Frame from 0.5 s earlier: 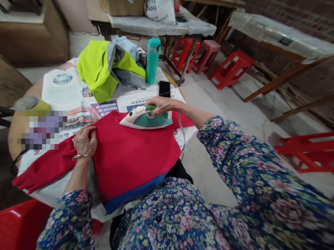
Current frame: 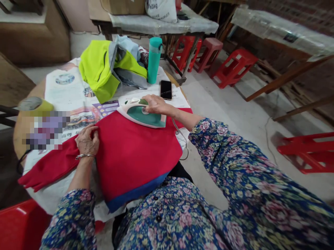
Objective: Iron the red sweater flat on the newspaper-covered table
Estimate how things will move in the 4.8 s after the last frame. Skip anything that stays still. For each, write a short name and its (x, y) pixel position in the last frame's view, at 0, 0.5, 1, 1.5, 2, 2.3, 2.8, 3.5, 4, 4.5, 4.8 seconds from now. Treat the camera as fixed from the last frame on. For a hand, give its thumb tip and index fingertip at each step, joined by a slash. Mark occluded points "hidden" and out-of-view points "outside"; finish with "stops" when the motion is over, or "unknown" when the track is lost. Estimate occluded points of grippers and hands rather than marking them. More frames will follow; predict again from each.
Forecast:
white and teal steam iron: (142, 113) (160, 123) (160, 127) (158, 128) (161, 129) stops
right hand: (147, 110)/(141, 105) (160, 122)/(163, 117) (156, 124)/(163, 125) (153, 130)/(159, 127) (155, 129)/(161, 126) (155, 129)/(162, 126) (157, 129)/(162, 126) (156, 127)/(163, 125) (155, 128)/(164, 126) stops

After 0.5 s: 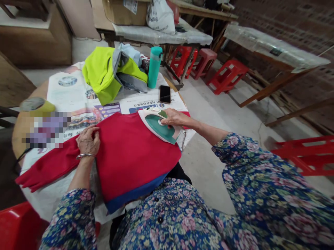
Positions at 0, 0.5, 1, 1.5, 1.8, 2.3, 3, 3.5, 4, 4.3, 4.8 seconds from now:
white and teal steam iron: (160, 125) (160, 129) (158, 130) (161, 131) stops
right hand: (160, 124)/(163, 119) (156, 126)/(163, 127) (153, 132)/(159, 128) (155, 130)/(161, 128) (155, 130)/(162, 128) stops

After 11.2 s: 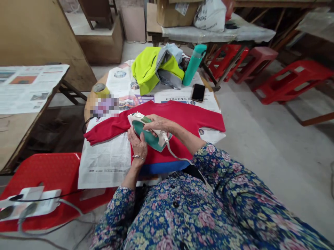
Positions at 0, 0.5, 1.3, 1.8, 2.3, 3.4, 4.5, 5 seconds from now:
white and teal steam iron: (148, 131) (160, 137) (166, 134) (166, 144) (193, 150) (174, 138) (197, 128) (170, 136)
left hand: (139, 133)/(133, 126) (137, 131)/(135, 125) (138, 129)/(141, 125) (133, 129)/(139, 124) (134, 130)/(139, 129) (98, 116)/(97, 122) (172, 160)/(179, 152) (173, 165)/(182, 157)
right hand: (142, 131)/(145, 128) (150, 131)/(156, 131) (159, 128)/(163, 127) (163, 147)/(166, 143) (201, 156)/(192, 150) (165, 132)/(173, 131) (192, 135)/(198, 134) (172, 139)/(171, 135)

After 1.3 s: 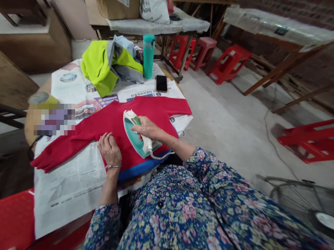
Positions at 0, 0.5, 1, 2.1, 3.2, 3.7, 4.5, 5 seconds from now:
white and teal steam iron: (139, 133) (141, 144) (167, 141) (147, 135) (163, 119) (142, 134) (126, 123) (140, 138)
red sweater with blue hem: (134, 131) (134, 131) (134, 131) (132, 135) (139, 134) stops
left hand: (109, 137)/(112, 131) (102, 138)/(109, 132) (104, 139)/(111, 136) (48, 136)/(48, 144) (154, 157)/(158, 146) (157, 161)/(162, 150) (159, 160)/(163, 150) (159, 159)/(163, 150)
right hand: (129, 129)/(133, 127) (139, 147)/(139, 142) (176, 144)/(167, 141) (137, 132)/(144, 129) (160, 127)/(164, 124) (145, 136)/(143, 133) (117, 121)/(121, 118) (135, 136)/(138, 135)

